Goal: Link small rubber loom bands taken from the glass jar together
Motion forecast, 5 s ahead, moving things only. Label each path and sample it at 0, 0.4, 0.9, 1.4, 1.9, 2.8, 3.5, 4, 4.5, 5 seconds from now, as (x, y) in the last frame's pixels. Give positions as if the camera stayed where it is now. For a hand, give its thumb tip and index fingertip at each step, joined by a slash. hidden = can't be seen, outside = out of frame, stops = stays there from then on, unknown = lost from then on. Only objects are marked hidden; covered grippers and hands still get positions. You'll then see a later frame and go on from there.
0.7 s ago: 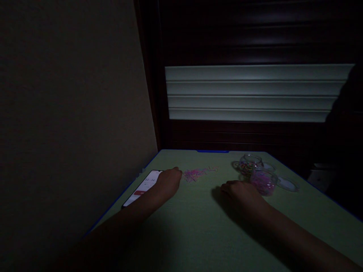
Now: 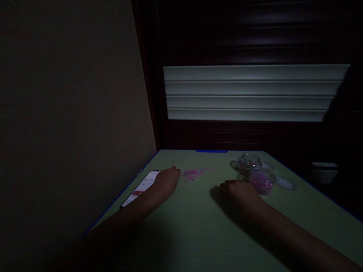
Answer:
small pink rubber loom band: (181, 176) (180, 176) (188, 179) (198, 182) (208, 186) (210, 186) (212, 186) hidden hidden hidden
left hand: (177, 177)/(177, 179) (176, 176)/(176, 180) (189, 179)/(189, 183) (200, 182)/(201, 187) (205, 188)/(205, 191) (207, 191)/(207, 193) stops
right hand: (225, 192)/(224, 196) (225, 191)/(225, 196) (226, 191)/(224, 195) (224, 188)/(223, 193) (218, 190)/(215, 190) (220, 192)/(219, 195) (221, 190)/(221, 194) (238, 179)/(234, 179) (257, 171)/(257, 172) (258, 172)/(259, 174)

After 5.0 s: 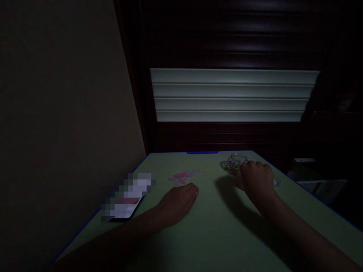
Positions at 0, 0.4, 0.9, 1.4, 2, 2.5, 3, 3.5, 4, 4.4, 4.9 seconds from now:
left hand: (196, 194)/(197, 198) (197, 194)/(197, 198) (197, 194)/(198, 197) (197, 195)/(198, 197) (195, 195)/(194, 197) (175, 184)/(178, 183) (163, 186)/(168, 185) (164, 185)/(169, 184) (167, 182)/(169, 184) (170, 181)/(169, 182) (171, 179)/(170, 180)
right hand: (246, 172)/(246, 173) (243, 175)/(245, 173) (243, 173)/(244, 173) (239, 172)/(235, 172) (213, 192)/(216, 195) stops

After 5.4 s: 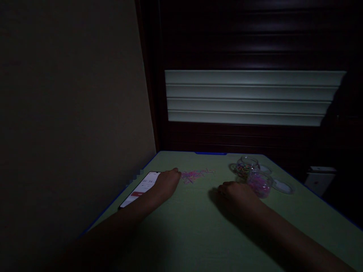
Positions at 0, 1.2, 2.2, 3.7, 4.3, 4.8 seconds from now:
small pink rubber loom band: (181, 176) hidden (207, 188) (258, 168) hidden hidden
left hand: (181, 178)/(178, 181) (189, 181)/(190, 180) (200, 194)/(202, 195) stops
right hand: (220, 192)/(223, 198) (221, 191)/(225, 198) (214, 198)/(211, 197) (265, 170)/(262, 172) (266, 169)/(262, 171) (224, 190)/(223, 195)

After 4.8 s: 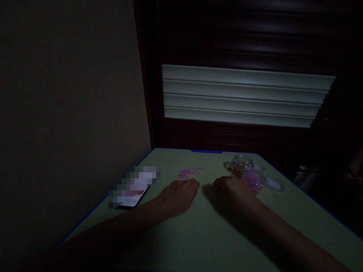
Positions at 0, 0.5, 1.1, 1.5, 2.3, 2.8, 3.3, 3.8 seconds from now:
small pink rubber loom band: hidden hidden hidden hidden (186, 179) (189, 179) (187, 179) (197, 182)
left hand: (194, 191)/(194, 192) (180, 175)/(181, 178) (181, 180)/(184, 180) (182, 181)/(184, 180) (179, 180)/(181, 181) (180, 181)/(186, 179) (177, 182)/(184, 175) (189, 186)/(192, 185)

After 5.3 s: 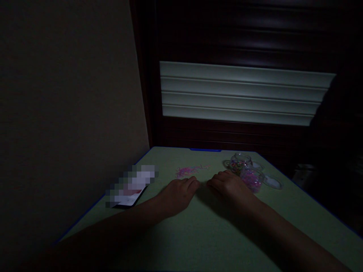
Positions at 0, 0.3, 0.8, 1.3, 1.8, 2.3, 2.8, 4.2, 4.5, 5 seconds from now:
small pink rubber loom band: (203, 184) (217, 177) hidden hidden hidden hidden hidden hidden hidden hidden
left hand: (191, 190)/(196, 189) (191, 190)/(196, 188) (190, 189)/(195, 188) (190, 190)/(195, 187) (189, 189)/(194, 188) (192, 188)/(193, 189) (180, 177)/(181, 178) (176, 181)/(184, 178) (183, 180)/(189, 177) (190, 187)/(196, 186)
right hand: (212, 188)/(211, 190) (225, 178)/(223, 180) (246, 171)/(244, 171) (248, 168)/(250, 170) (252, 169)/(250, 171) (213, 189)/(215, 194) (214, 187)/(216, 193) (213, 187)/(217, 194) (214, 185)/(214, 190) (212, 183)/(205, 180)

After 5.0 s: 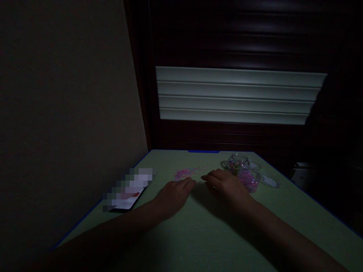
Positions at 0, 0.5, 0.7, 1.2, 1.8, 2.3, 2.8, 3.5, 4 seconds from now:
small pink rubber loom band: (197, 182) (200, 184) (201, 184) (211, 177) hidden hidden hidden hidden hidden
left hand: (187, 189)/(194, 187) (190, 192)/(196, 191) (191, 192)/(196, 191) (189, 191)/(194, 191) (189, 191)/(194, 190) (189, 191)/(193, 191) (186, 190)/(190, 189) (179, 183)/(182, 182) (180, 183)/(181, 185)
right hand: (209, 184)/(202, 181) (207, 190)/(206, 190) (208, 189)/(207, 190) (221, 179)/(218, 179) (242, 169)/(240, 171) (250, 170)/(248, 173) (237, 171)/(234, 172) (217, 185)/(218, 190) (216, 185)/(217, 191)

